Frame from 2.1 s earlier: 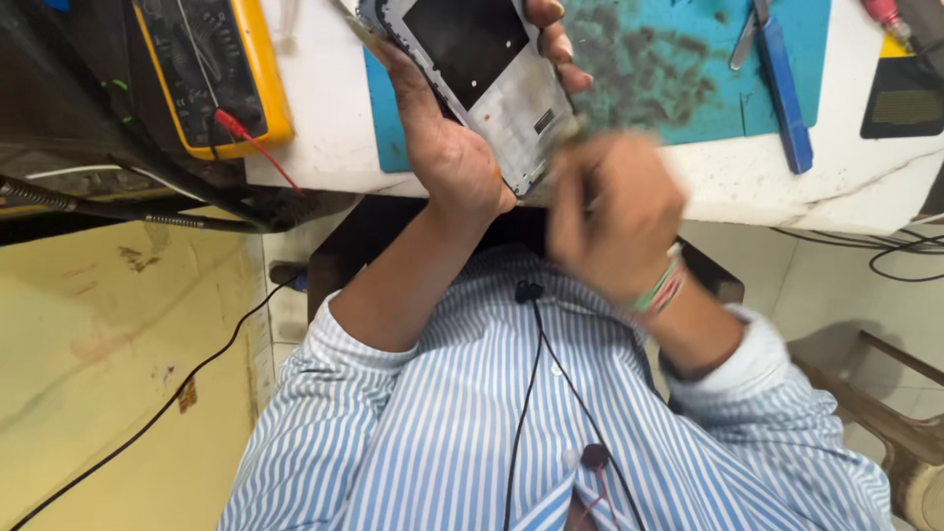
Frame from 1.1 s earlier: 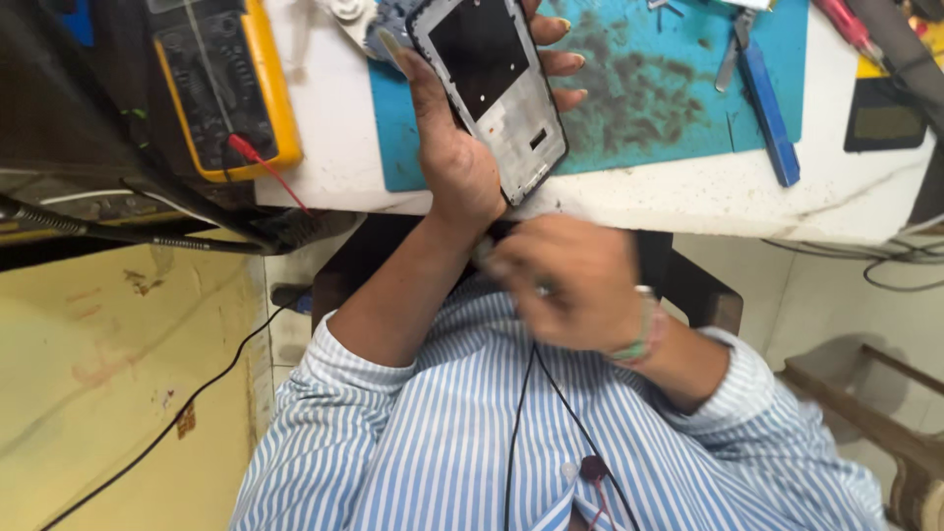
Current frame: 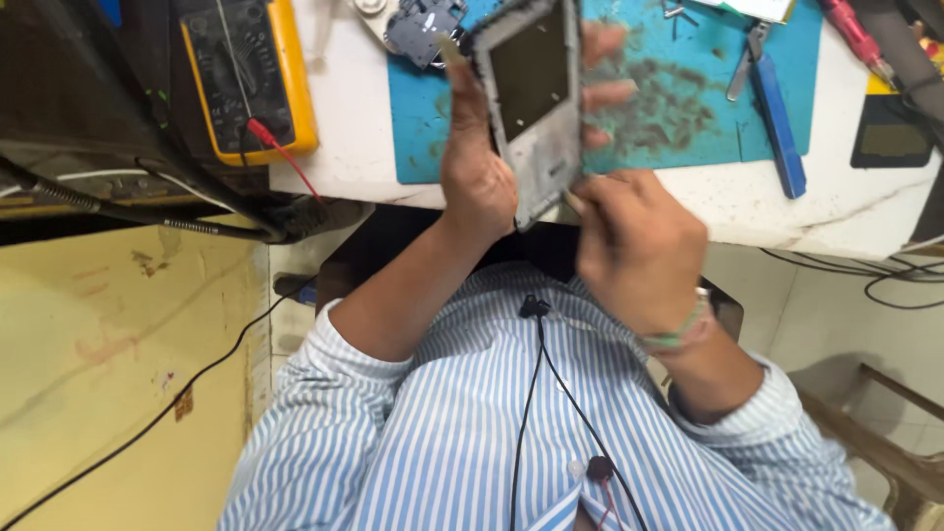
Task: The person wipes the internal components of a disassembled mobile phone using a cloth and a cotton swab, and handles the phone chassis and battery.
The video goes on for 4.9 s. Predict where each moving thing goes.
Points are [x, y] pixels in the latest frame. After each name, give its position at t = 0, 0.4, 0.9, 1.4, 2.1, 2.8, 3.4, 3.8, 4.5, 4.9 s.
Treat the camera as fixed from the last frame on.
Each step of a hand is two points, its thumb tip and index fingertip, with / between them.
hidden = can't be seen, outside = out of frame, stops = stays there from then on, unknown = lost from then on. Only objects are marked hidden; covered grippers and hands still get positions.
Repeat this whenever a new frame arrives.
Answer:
black and silver phone chassis: [531, 106] [554, 168] [587, 177] [605, 95] [573, 207] [553, 200] [352, 176] [414, 177] [571, 146] [569, 147]
crumpled grey cloth: [572, 199] [581, 56] [626, 75] [535, 126] [796, 72] [816, 65] stops
blue utility knife: [774, 115] [774, 115] [774, 115] [774, 115] [774, 115] [771, 111] [882, 92] outside [729, 172] [706, 182]
left hand: [450, 100]/[562, 59] [496, 147]/[525, 96] [531, 180]/[520, 121] [500, 162]/[566, 123] [497, 137]/[624, 143] [498, 144]/[567, 88] [258, 161]/[364, 80] [391, 135]/[467, 103] [588, 189]/[575, 71] [582, 194]/[573, 76]
right hand: [594, 189]/[593, 180] [617, 74]/[629, 66] [651, 72]/[664, 63] [597, 103]/[612, 96] [869, 68]/[866, 47] [761, 151]/[790, 136] [870, 158]/[882, 157] outside [677, 149]/[682, 118] [643, 148]/[642, 129]

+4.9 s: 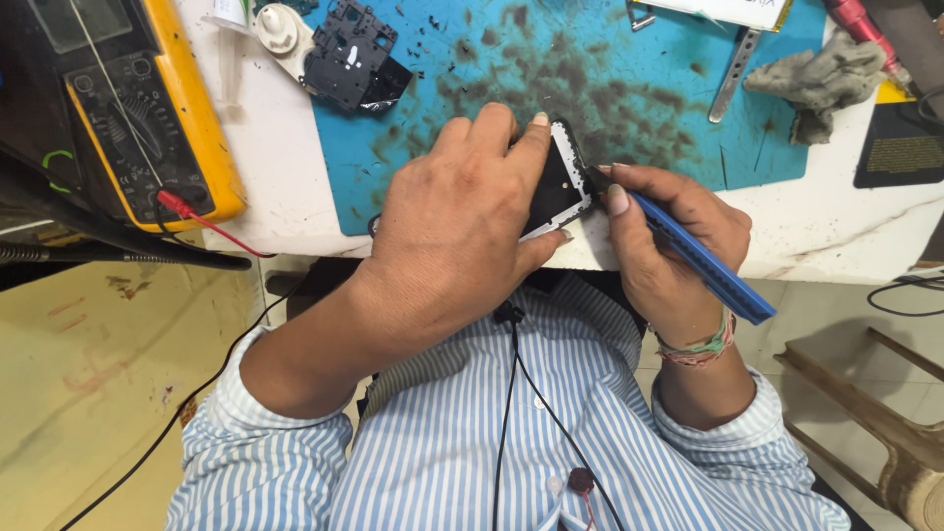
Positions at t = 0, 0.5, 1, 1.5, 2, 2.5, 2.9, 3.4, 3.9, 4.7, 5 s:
blue utility knife: [689, 251] [669, 252] [659, 249] [646, 256] [644, 269] [649, 274] [650, 267] [662, 259] [649, 261] [615, 270] [618, 276]
right hand: [622, 188]/[620, 166] [607, 187]/[611, 170] [599, 184]/[602, 164] [598, 185]/[600, 171] [597, 186]/[598, 171] [605, 196]/[604, 176] [609, 195]/[611, 171] [611, 190]/[614, 165] [604, 185]/[612, 158] [588, 203]/[584, 173] [586, 207]/[585, 175]

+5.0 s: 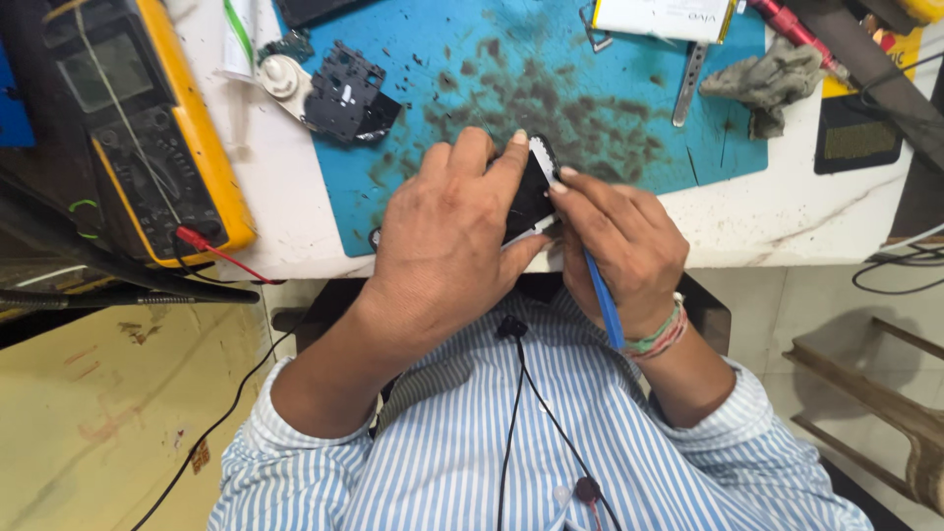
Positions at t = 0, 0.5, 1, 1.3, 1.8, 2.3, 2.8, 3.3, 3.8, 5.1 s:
black and silver phone chassis: [516, 207] [517, 206] [516, 204] [517, 204] [516, 205] [464, 214] [481, 236] [486, 346] [575, 511] [495, 283]
blue utility knife: [596, 276] [631, 250] [643, 254] [639, 253] [637, 256] [673, 125] [607, 142] stops
left hand: [541, 249]/[519, 135] [541, 248]/[516, 134] [539, 248]/[511, 135] [539, 245]/[512, 133] [538, 243]/[511, 134] [511, 227]/[494, 93] [471, 209]/[469, 161] [365, 292]/[529, 244] outside/[645, 436] [397, 254]/[459, 151]
right hand: [561, 214]/[556, 185] [579, 194]/[578, 174] [582, 198]/[581, 179] [581, 191]/[583, 169] [579, 194]/[581, 175] [643, 159]/[686, 128] [546, 262]/[538, 240] [662, 171]/[683, 166] outside [559, 270]/[541, 242]

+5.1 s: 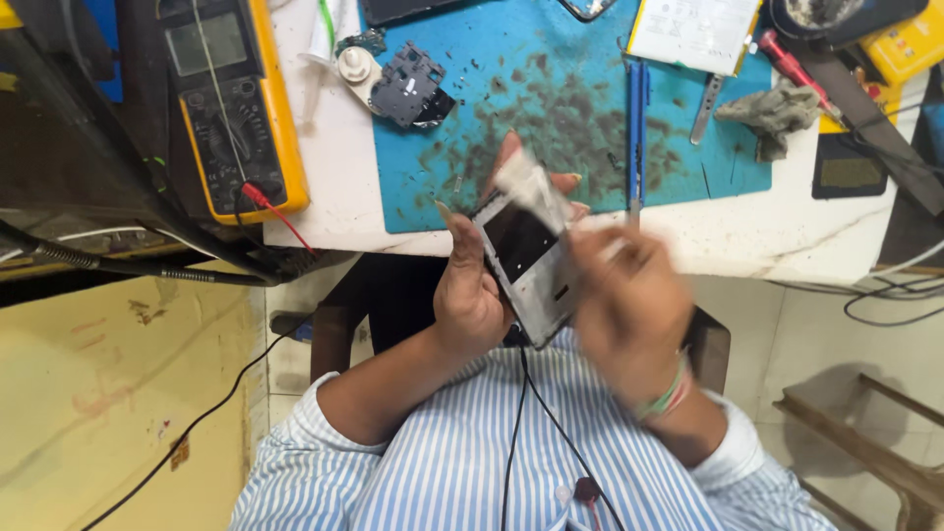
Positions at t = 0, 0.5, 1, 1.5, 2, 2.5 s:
black and silver phone chassis: [531, 258] [542, 269] [534, 265] [538, 258] [532, 240] [449, 167]
white swab-like cleaning brush: [549, 209] [545, 219] [573, 216] [575, 200] [631, 160] [592, 252]
left hand: [453, 217]/[510, 142] [457, 247]/[526, 160] [441, 215]/[520, 142] [452, 234]/[521, 149] [447, 200]/[524, 128] [315, 137]/[400, 52]
right hand: [588, 255]/[579, 223] [606, 270]/[592, 235] [601, 288]/[593, 256] [602, 277]/[588, 241] [657, 240]/[660, 205] [623, 299]/[605, 269]

